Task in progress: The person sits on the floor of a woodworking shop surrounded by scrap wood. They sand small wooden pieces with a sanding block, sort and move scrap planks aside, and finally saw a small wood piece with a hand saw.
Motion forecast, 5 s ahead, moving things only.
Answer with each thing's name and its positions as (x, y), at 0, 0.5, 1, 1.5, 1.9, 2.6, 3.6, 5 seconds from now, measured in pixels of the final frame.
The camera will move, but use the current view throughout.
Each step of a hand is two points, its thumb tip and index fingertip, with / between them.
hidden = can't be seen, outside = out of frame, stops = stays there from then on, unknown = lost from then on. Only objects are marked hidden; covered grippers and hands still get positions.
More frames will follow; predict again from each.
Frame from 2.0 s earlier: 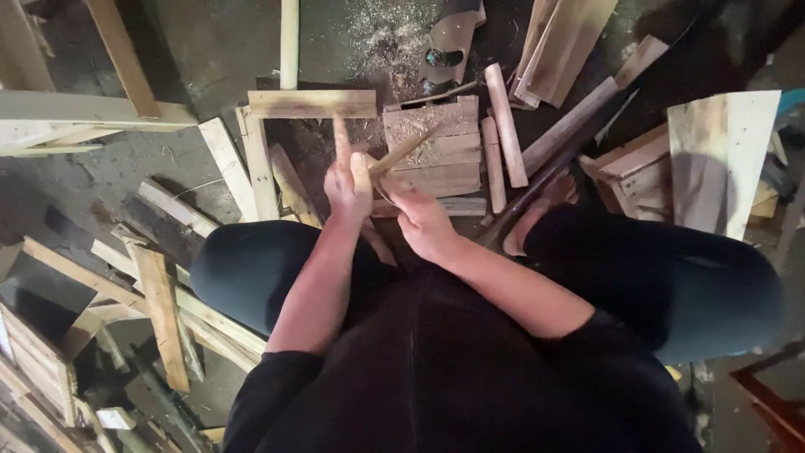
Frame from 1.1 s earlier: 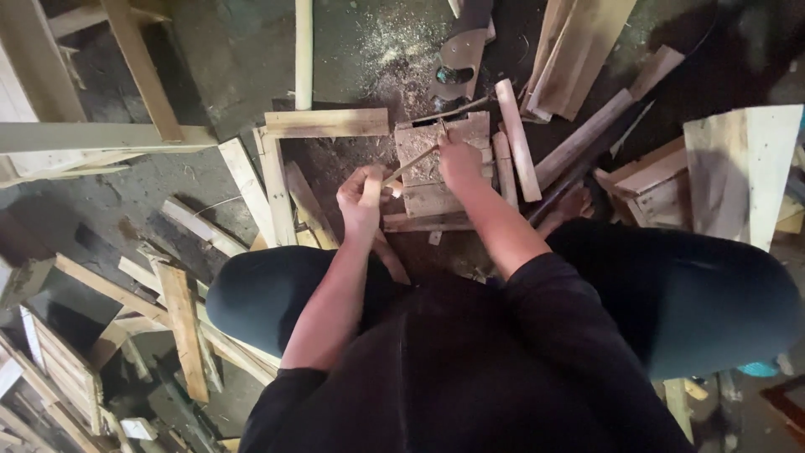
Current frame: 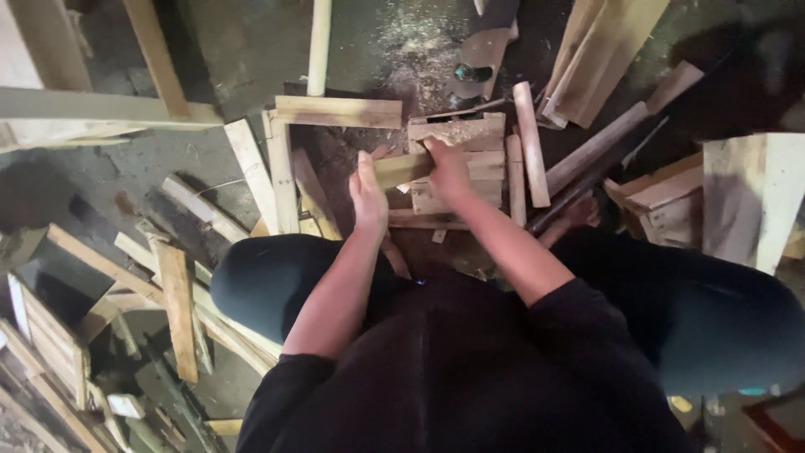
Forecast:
narrow wooden slat: (400, 169) (398, 171) (422, 176) (416, 174) (401, 170) (429, 175) (406, 176) (427, 182)
reddish-brown sandpaper pad: (425, 147) (403, 162) (462, 129) (450, 149) (411, 158) (482, 122) (461, 152) (465, 161)
left hand: (360, 157)/(382, 150) (380, 155)/(367, 125) (406, 174)/(414, 163) (378, 155)/(393, 154) (382, 165)/(379, 149) (409, 187)/(403, 189) (380, 160)/(387, 144) (412, 163)/(413, 182)
right hand: (437, 163)/(422, 143) (410, 182)/(392, 153) (461, 135)/(466, 113) (460, 168)/(450, 147) (430, 188)/(413, 155) (491, 149)/(485, 115) (467, 163)/(459, 148) (467, 173)/(459, 152)

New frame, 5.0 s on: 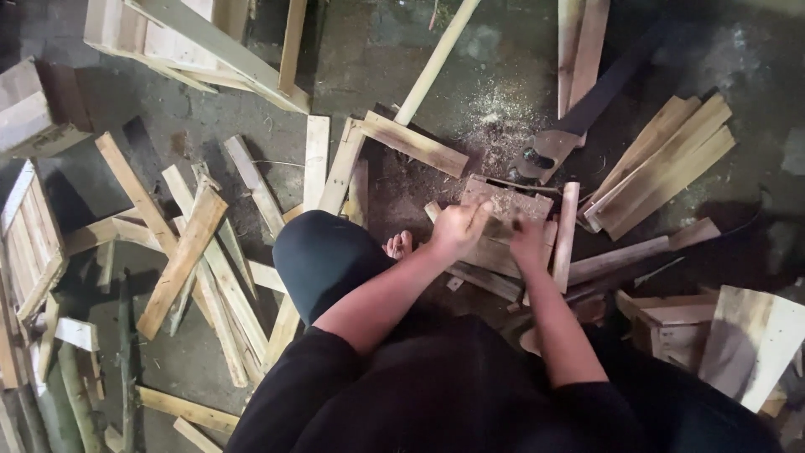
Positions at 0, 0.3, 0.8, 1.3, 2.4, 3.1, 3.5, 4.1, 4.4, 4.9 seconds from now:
narrow wooden slat: (497, 226) (492, 212) (489, 220) (498, 206) (496, 213) (502, 208) (506, 213) (500, 209) (501, 215) (534, 220)
reddish-brown sandpaper pad: (518, 223) (502, 223) (507, 205) (538, 208) (500, 208) (586, 194) (530, 216) (495, 221) (554, 223) (542, 220)
left hand: (493, 206)/(482, 222) (486, 206)/(480, 217) (486, 203)/(463, 161) (481, 211)/(484, 188) (488, 225)/(488, 195) (483, 207)/(492, 188) (486, 190)/(490, 192) (483, 183)/(492, 199) (485, 187)/(488, 194) (525, 226)/(522, 209)
right hand: (516, 234)/(515, 213) (494, 238)/(499, 217) (500, 218)/(514, 202) (532, 223)/(544, 200) (502, 224)/(496, 204) (575, 219)/(593, 191) (526, 231)/(534, 211) (484, 235)/(491, 214) (550, 233)/(543, 219) (537, 221)/(545, 213)

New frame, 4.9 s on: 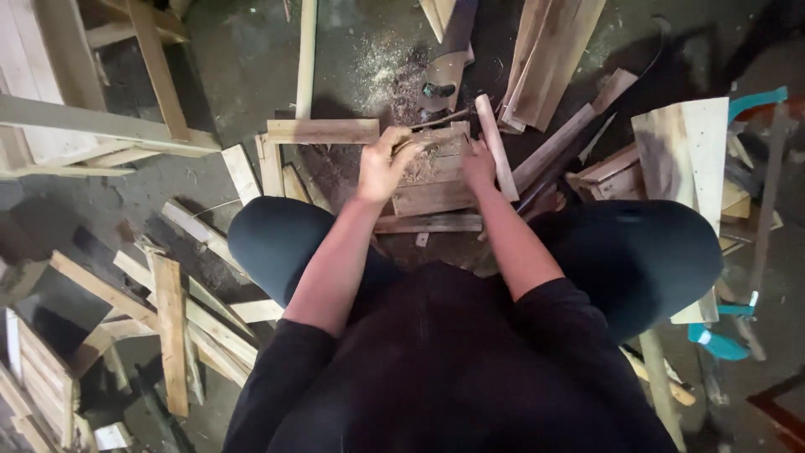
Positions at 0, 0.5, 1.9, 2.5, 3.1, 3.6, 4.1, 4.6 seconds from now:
narrow wooden slat: (428, 140) (422, 147) (412, 136) (406, 137) (415, 142) (405, 146) (410, 130) (410, 124)
reddish-brown sandpaper pad: (469, 142) (459, 134) (445, 131) (428, 126) (461, 108) (422, 132) (454, 116) (381, 134)
left hand: (422, 149)/(411, 134) (400, 164)/(407, 154) (397, 152)/(401, 137) (402, 153)/(408, 142) (396, 155)/(401, 142) (395, 158)/(395, 152) (390, 145)/(393, 133) (361, 126)/(380, 115)
right hand: (464, 145)/(470, 135) (466, 151)/(460, 130) (446, 143)/(461, 120) (426, 142)/(422, 126) (464, 125)/(461, 93) (415, 141)/(422, 123) (454, 103)/(460, 99) (374, 191)/(383, 136)

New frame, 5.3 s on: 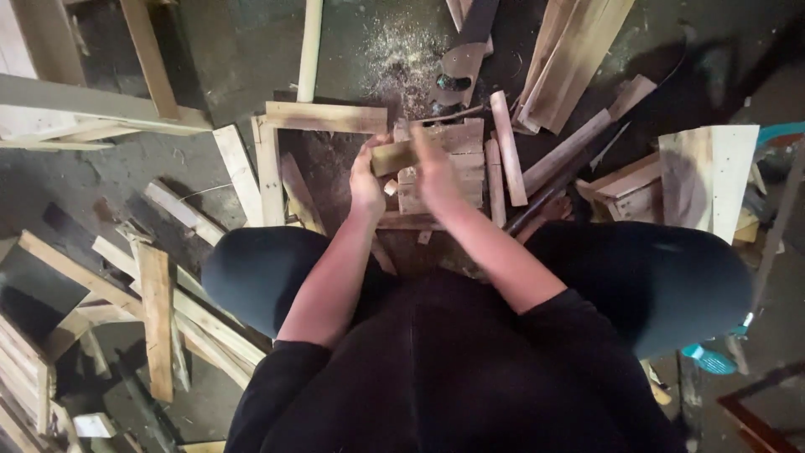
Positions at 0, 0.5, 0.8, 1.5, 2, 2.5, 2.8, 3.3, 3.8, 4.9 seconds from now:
narrow wooden slat: (399, 155) (400, 154) (416, 141) (412, 145) (399, 152) (418, 158) (411, 163) (408, 157) (446, 188) (468, 130)
reddish-brown sandpaper pad: (416, 138) (422, 149) (379, 151) (459, 135) (417, 143) (458, 117) (430, 139) (437, 134) hidden (448, 178)
left hand: (365, 142)/(382, 133) (365, 133)/(369, 141) (353, 137)/(378, 131) (394, 151)/(392, 136) (396, 168)/(399, 138) (407, 173)/(410, 150) (416, 174)/(417, 155) (408, 167)/(415, 152) (432, 215)/(454, 199) (314, 129)/(312, 135)
right hand: (417, 159)/(406, 113) (417, 182)/(422, 141) (399, 181)/(382, 146) (465, 153)/(463, 127) (420, 175)/(414, 147) (471, 136)/(475, 101) (441, 165)/(435, 135) (439, 159)/(433, 128) (467, 169)/(451, 153) (460, 181)/(462, 174)

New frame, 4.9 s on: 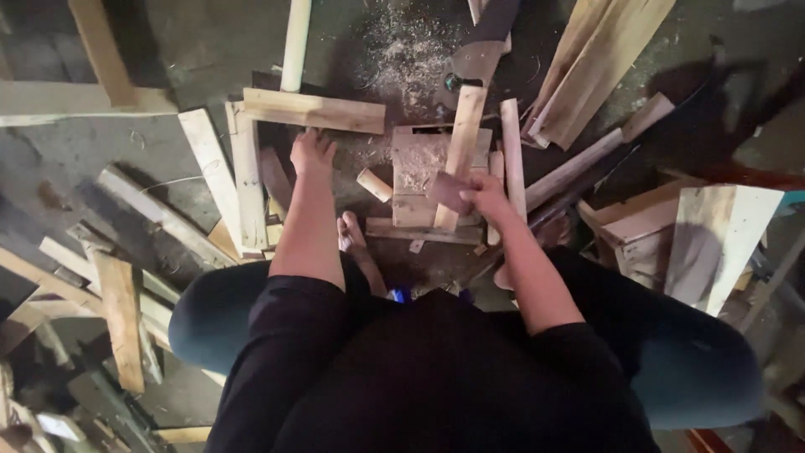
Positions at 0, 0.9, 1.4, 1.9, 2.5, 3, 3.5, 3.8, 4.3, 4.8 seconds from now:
wider wooden slat with dark stain: (314, 111) (425, 127) (428, 130) (411, 131) (398, 167) (418, 184) (411, 183) (438, 202) (416, 195) (428, 209)
reddish-brown sandpaper pad: (450, 193) (457, 183) (458, 177) (472, 184) (412, 156) (463, 169) (402, 165) (459, 178) (409, 173) (449, 165)
left hand: (308, 125)/(305, 128) (425, 131)/(418, 135) (424, 139)/(428, 130) (421, 137)/(413, 123) (409, 178)/(408, 167) (397, 181)/(398, 171) (415, 181)/(402, 166) (418, 197)/(415, 179) (411, 198)/(418, 187) (414, 212)/(419, 208)
right hand: (463, 197)/(465, 190) (473, 186)/(467, 175) (474, 182)/(467, 169) (481, 190)/(484, 184) (424, 176)/(420, 142) (466, 183)/(469, 148) (432, 185)/(408, 163) (473, 189)/(462, 182) (447, 184)/(414, 164) (465, 182)/(451, 161)

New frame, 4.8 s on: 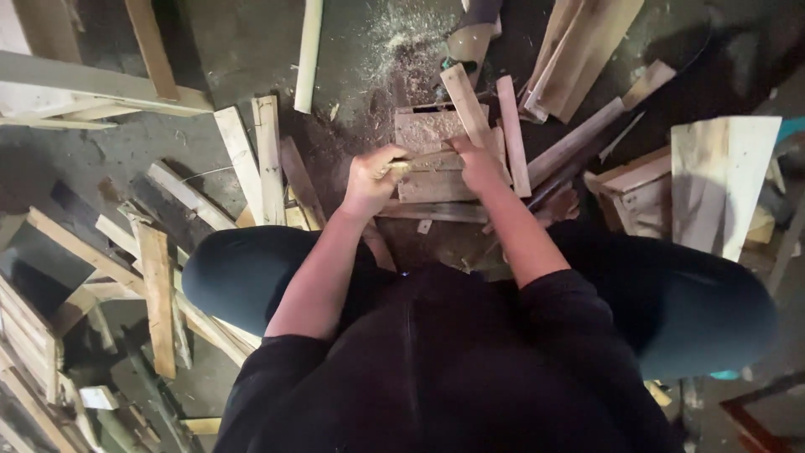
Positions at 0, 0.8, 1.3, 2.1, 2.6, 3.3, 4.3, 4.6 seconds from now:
wider wooden slat with dark stain: (421, 162) (401, 150) (401, 143) (416, 137) (411, 137) (416, 139) (413, 146) (396, 145)
reddish-brown sandpaper pad: (450, 146) (433, 144) (406, 161) (467, 132) (450, 128) (497, 97) (455, 140) (410, 148)
left hand: (410, 169)/(413, 161) (362, 123)/(383, 134) (358, 121)/(379, 135) (372, 128)/(383, 114) (372, 135)/(394, 133) (375, 135)/(388, 145) (376, 133)/(385, 149) (371, 129)/(377, 158)
right hand: (467, 161)/(452, 142) (436, 169)/(436, 137) (399, 192)/(398, 150) (466, 142)/(469, 138) (457, 148)/(447, 125) (481, 126)/(504, 69) (455, 159)/(446, 131) (418, 172)/(403, 112)

